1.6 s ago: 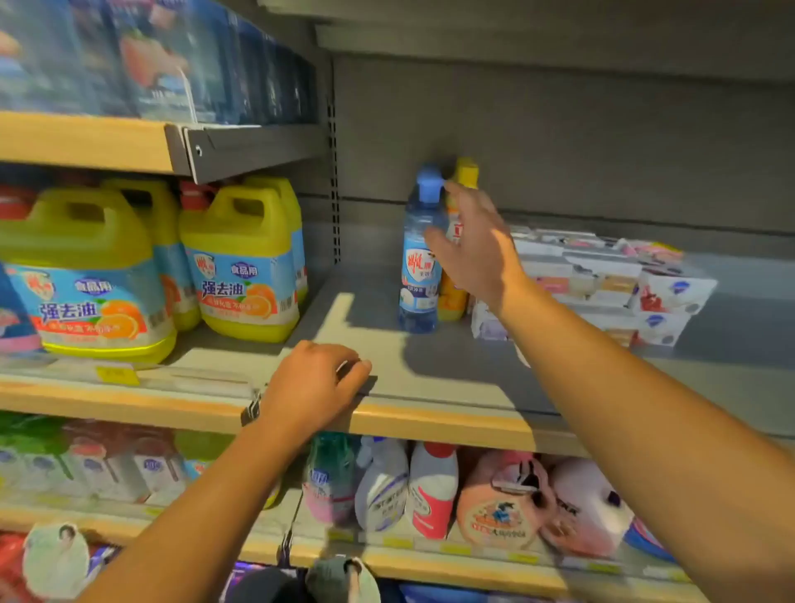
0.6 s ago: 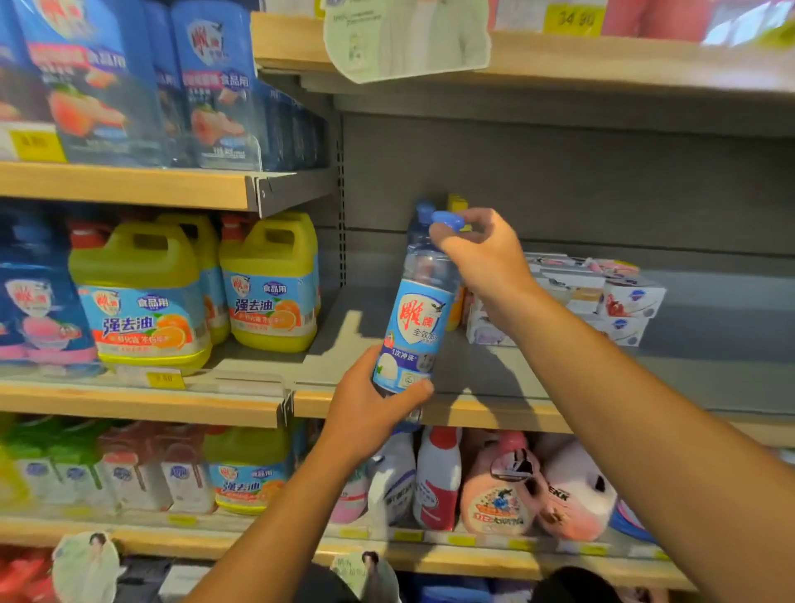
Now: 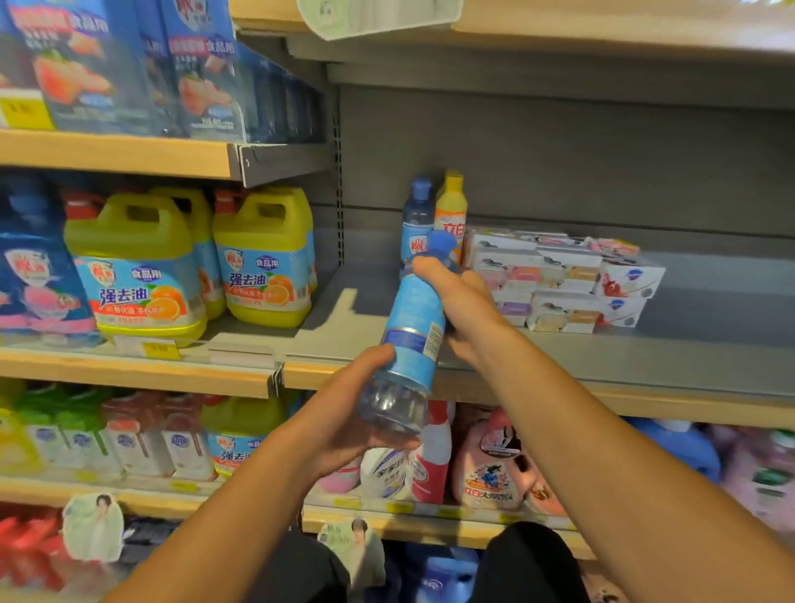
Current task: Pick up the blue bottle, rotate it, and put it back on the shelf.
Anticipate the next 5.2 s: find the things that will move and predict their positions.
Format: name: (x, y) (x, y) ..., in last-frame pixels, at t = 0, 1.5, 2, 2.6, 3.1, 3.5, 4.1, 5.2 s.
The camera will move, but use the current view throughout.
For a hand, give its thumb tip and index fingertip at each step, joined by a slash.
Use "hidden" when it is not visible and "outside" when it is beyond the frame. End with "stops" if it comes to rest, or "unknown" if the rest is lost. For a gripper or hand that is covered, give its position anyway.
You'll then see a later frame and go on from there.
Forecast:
blue dish soap bottle: (412, 338) (400, 267) (376, 268) (363, 245) (362, 227) (368, 222) (364, 223) (367, 216)
left hand: (408, 357)/(432, 374) (413, 318)/(393, 294) (377, 306)/(369, 279) (370, 278)/(353, 262) (365, 257)/(353, 247) (375, 257)/(357, 245) (371, 257)/(353, 244) (396, 284)/(394, 269)
right hand: (410, 268)/(414, 271) (385, 232)/(408, 216) (395, 292)/(409, 259) (398, 327)/(401, 315) (383, 316)/(383, 302) (382, 318)/(382, 302) (382, 318)/(383, 304) (411, 262)/(419, 252)

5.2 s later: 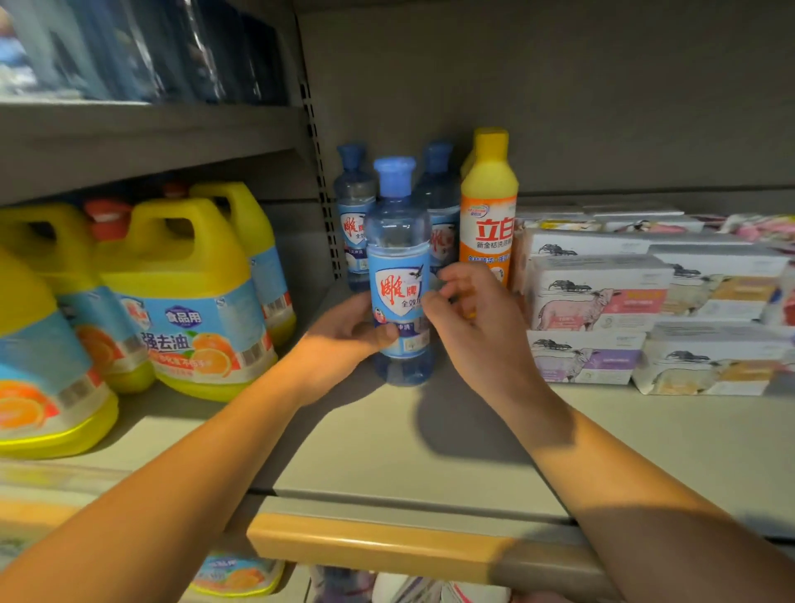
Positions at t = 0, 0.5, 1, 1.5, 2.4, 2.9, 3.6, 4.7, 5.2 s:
blue dish soap bottle: (400, 276) (386, 299) (381, 297) (363, 328) (364, 311) (371, 353) (365, 288) (351, 241) (350, 231)
left hand: (402, 327)/(400, 297) (365, 334)/(363, 304) (368, 355)/(359, 329) (336, 359)/(353, 356) (324, 360)/(337, 345) (351, 379)/(368, 368) (352, 370)/(350, 344) (330, 414)/(313, 404) (328, 411)/(316, 397)
right hand: (425, 293)/(437, 272) (385, 260)/(394, 260) (378, 249)/(400, 238) (377, 261)/(380, 266) (382, 266)/(390, 256) (378, 279)/(391, 291) (340, 286)/(378, 208) (339, 295)/(368, 267) (345, 282)/(370, 265)

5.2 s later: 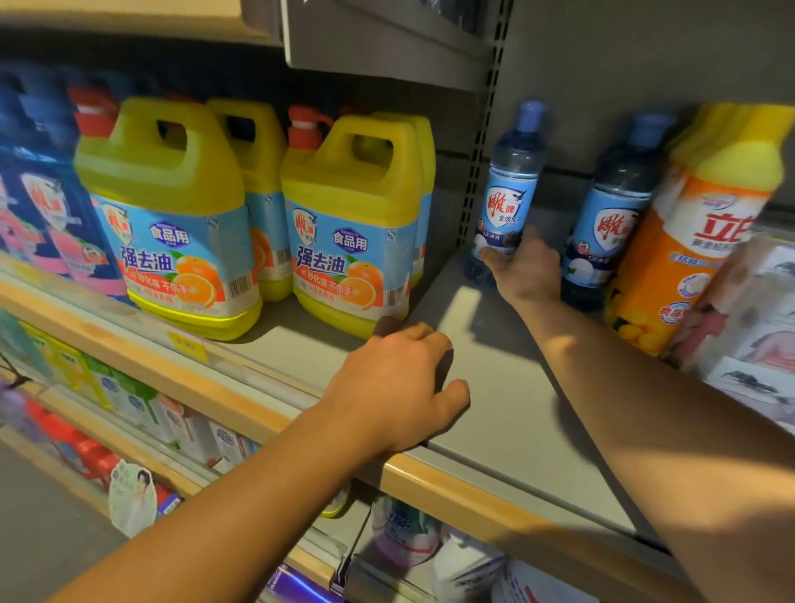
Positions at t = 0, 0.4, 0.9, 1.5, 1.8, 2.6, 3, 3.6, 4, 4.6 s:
blue dish soap bottle: (611, 214) (611, 214) (611, 214) (611, 214) (607, 216) (553, 270) (548, 271) (542, 311) (532, 297) (546, 290)
left hand: (467, 376)/(447, 358) (468, 377)/(447, 355) (462, 375)/(449, 360) (592, 240)/(557, 225) (608, 262)/(584, 242) (532, 335)/(532, 301) (519, 365)/(508, 309) (509, 369)/(506, 307) (486, 343)/(490, 322) (519, 372)/(496, 312)
right hand: (484, 249)/(512, 238) (482, 247)/(508, 236) (520, 330)/(526, 304) (573, 406)/(573, 377) (575, 403)/(575, 374) (609, 317)/(598, 293) (551, 234)/(543, 218) (558, 248)/(561, 262) (575, 244)/(556, 240) (573, 233)/(604, 221)

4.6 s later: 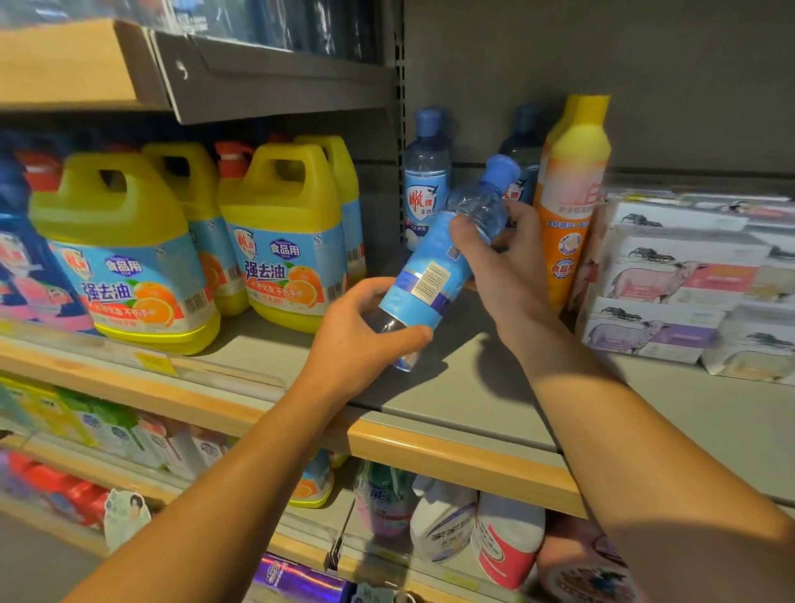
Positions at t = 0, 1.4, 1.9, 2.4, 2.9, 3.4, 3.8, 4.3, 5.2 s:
blue dish soap bottle: (441, 264) (430, 298) (431, 247) (435, 249) (421, 224) (416, 208) (419, 205) (413, 204) (413, 207)
left hand: (431, 334)/(411, 289) (416, 310)/(429, 321) (417, 323)/(419, 283) (406, 350)/(395, 327) (399, 363)/(383, 356) (396, 363)/(382, 352) (396, 363)/(383, 351) (395, 363)/(383, 349) (503, 229)/(489, 224)
right hand: (459, 216)/(487, 202) (448, 233)/(448, 237) (430, 248)/(453, 183) (420, 312)/(446, 256) (412, 302)/(438, 268) (407, 279)/(429, 254) (410, 276)/(428, 249) (408, 286)/(429, 254) (541, 377)/(557, 355)

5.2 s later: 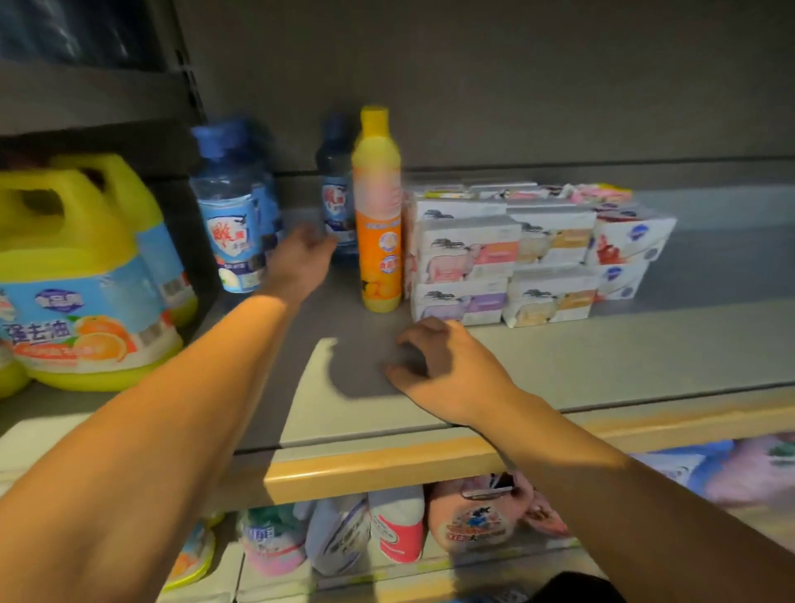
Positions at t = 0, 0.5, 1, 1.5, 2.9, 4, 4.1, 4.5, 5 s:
blue dish soap bottle: (335, 193) (335, 190) (326, 204) (303, 261) (275, 353) (218, 295) (228, 295) (224, 295) (217, 285)
left hand: (332, 234)/(321, 230) (351, 222)/(332, 211) (337, 243)/(320, 236) (319, 301)/(303, 285) (252, 388)/(246, 321) (195, 374)/(259, 340) (225, 356)/(262, 335) (272, 382)/(243, 330) (212, 364)/(254, 339)
right hand: (385, 367)/(399, 343) (384, 368)/(395, 339) (384, 366)/(394, 339) (388, 368)/(395, 345) (310, 269)/(303, 298) (247, 218)/(230, 199) (231, 216)/(236, 191) (188, 219)/(233, 183) (235, 225)/(240, 182)

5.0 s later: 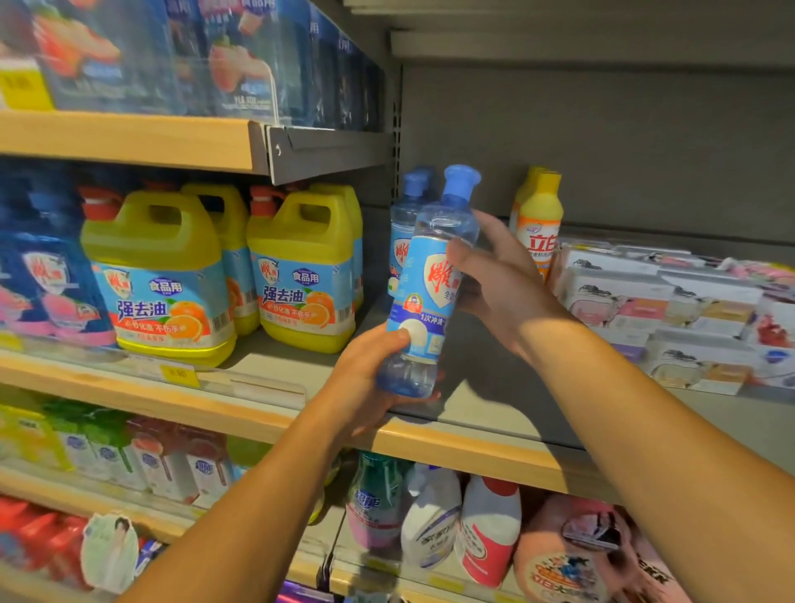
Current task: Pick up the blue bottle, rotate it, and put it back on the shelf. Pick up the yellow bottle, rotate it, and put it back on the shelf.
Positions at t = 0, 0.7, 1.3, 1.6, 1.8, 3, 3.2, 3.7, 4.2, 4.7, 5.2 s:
blue dish soap bottle: (430, 286) (438, 294) (407, 268) (404, 261) stops
yellow bottle with orange label: (537, 240) (537, 240) (537, 240) (537, 240) (537, 240) (537, 240) (531, 257) (536, 289) (534, 322) (519, 297) (512, 299)
left hand: (421, 338)/(430, 333) (419, 392)/(396, 371) (398, 391)/(384, 386) (397, 390)/(383, 385) (397, 391)/(383, 384) (528, 301)/(498, 292) (530, 302)/(504, 291) (530, 344)/(507, 329) (513, 363)/(505, 348) (504, 368)/(481, 333) (475, 337)/(486, 339)
right hand: (445, 248)/(450, 219) (427, 319)/(460, 253) (398, 318)/(420, 295) (401, 310)/(420, 294) (400, 310)/(420, 295) (584, 403)/(586, 381) (585, 402)/(582, 378) (582, 403)/(582, 379) (549, 256)/(542, 255) (525, 231)/(546, 233) (534, 247)/(546, 237)

